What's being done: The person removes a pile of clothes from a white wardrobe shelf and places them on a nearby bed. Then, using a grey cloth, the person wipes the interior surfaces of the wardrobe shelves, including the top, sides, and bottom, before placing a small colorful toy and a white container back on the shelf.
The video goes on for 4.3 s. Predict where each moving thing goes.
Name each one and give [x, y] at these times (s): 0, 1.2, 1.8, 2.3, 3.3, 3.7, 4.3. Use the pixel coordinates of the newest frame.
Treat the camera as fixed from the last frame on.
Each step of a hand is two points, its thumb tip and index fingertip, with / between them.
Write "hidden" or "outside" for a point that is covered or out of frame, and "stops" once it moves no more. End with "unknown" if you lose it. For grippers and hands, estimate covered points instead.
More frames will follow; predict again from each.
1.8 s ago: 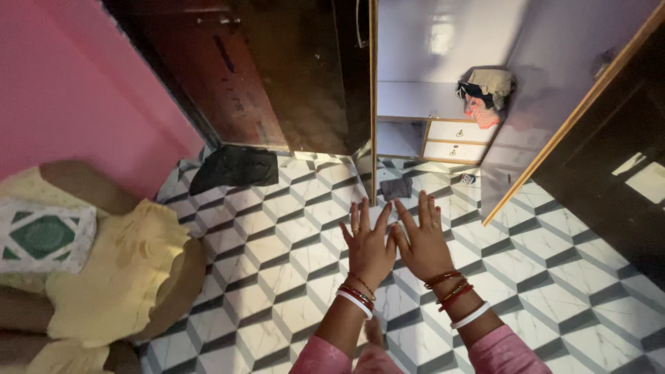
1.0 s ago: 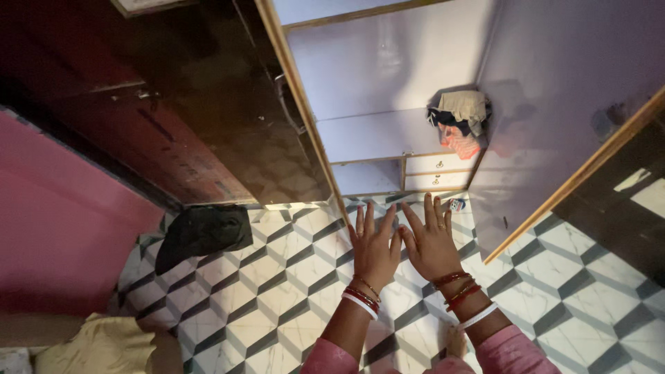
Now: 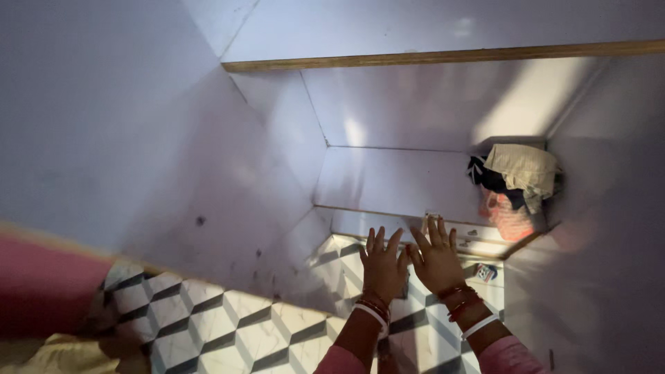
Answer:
grey cloth: hidden [375, 247] [412, 231] [467, 152] [451, 134] [451, 128] [413, 165]
bundle of pink, navy and beige clothes: [513, 187] [513, 187] [513, 187] [513, 187] [494, 136] [491, 140] [459, 174]
left hand: [406, 253]/[400, 232] [382, 267]/[378, 255] [419, 215]/[419, 208] [470, 144]/[466, 124] [462, 119]/[455, 118] [473, 136]/[471, 129] [444, 181]/[440, 168]
right hand: [411, 248]/[416, 228] [389, 247]/[389, 240] [418, 226]/[417, 218] [484, 150]/[524, 124] [510, 152]/[510, 156] [525, 161]/[519, 160] [479, 186]/[473, 172]

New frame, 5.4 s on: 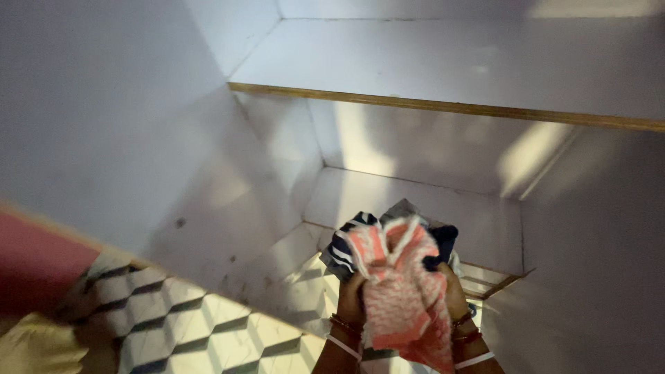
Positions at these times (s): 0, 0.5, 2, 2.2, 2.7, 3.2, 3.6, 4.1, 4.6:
bundle of pink, navy and beige clothes: [397, 272] [322, 372] outside outside hidden hidden hidden hidden hidden
left hand: [367, 271]/[380, 266] outside/[282, 344] outside outside unknown
right hand: [432, 268]/[418, 267] [372, 330]/[355, 325] outside outside outside unknown

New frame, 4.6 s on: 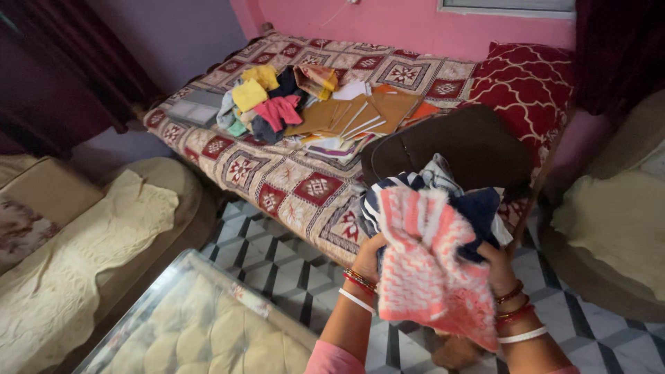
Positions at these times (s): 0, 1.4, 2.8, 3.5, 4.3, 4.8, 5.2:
grey cloth: hidden hidden [259, 40] [258, 48] [262, 54] [248, 32] [257, 36]
bundle of pink, navy and beige clothes: [432, 246] [343, 125] [322, 83] [315, 81] [314, 78] stops
left hand: [394, 236]/[408, 225] [292, 83]/[303, 81] [281, 51]/[269, 42] [280, 38]/[279, 39] [269, 69]/[265, 68] [258, 50]/[258, 49] [275, 38]/[274, 36]
right hand: [475, 243]/[459, 237] [345, 122]/[343, 119] [334, 48]/[331, 44] [317, 51]/[320, 42] [285, 59]/[289, 46] [284, 67]/[285, 64] [301, 74]/[301, 74]

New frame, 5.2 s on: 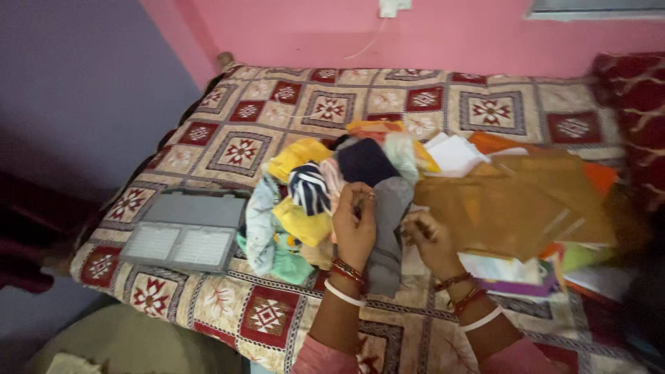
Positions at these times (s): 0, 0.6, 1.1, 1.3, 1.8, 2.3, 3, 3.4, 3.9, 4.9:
grey cloth: [387, 231] [535, 248] outside outside outside outside outside outside outside hidden
left hand: [368, 195]/[367, 191] [515, 228]/[518, 212] [600, 238]/[593, 218] [659, 238]/outside outside outside outside outside outside unknown
right hand: [406, 224]/[400, 223] [526, 247]/[530, 257] outside outside outside outside outside outside outside unknown

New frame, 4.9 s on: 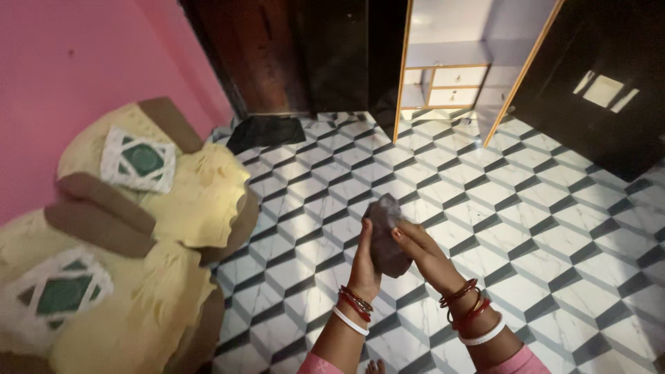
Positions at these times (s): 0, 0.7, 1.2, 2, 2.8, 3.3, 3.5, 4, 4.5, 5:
grey cloth: [388, 236] [449, 124] [462, 71] outside outside outside outside outside outside outside
wood-edged wardrobe door with metal handle: [393, 73] [393, 73] [393, 73] [393, 73] outside outside stops
left hand: [362, 221]/[377, 207] [441, 107]/[448, 100] [457, 53]/[463, 50] outside outside outside outside outside outside outside
right hand: [397, 231]/[393, 219] [453, 113]/[452, 101] [464, 69]/[465, 61] outside outside outside outside outside outside outside

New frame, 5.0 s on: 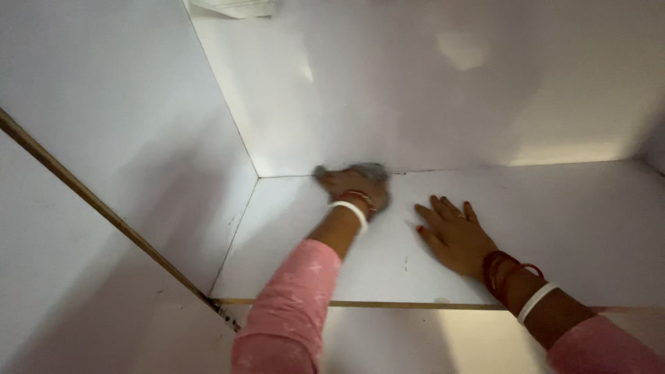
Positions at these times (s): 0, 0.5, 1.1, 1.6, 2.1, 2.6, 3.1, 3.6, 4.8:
grey cloth: [355, 182] [340, 195] [361, 241] [329, 255] [475, 283] [385, 263] [566, 288] [383, 221] [505, 249]
left hand: [380, 183]/[372, 170] [357, 203]/[339, 179] [388, 258]/[357, 222] [356, 262]/[326, 231] [511, 305]/[478, 255] [413, 272]/[383, 234] [602, 320]/[573, 264] [409, 231]/[377, 204] [523, 257]/[521, 231]
right hand: [420, 230]/[420, 206] [434, 233]/[433, 208] [440, 239]/[439, 216] [462, 272]/[459, 239] [533, 280]/[529, 258] [580, 287]/[579, 261] [595, 293]/[604, 269] [619, 281]/[624, 256] [654, 248]/outside

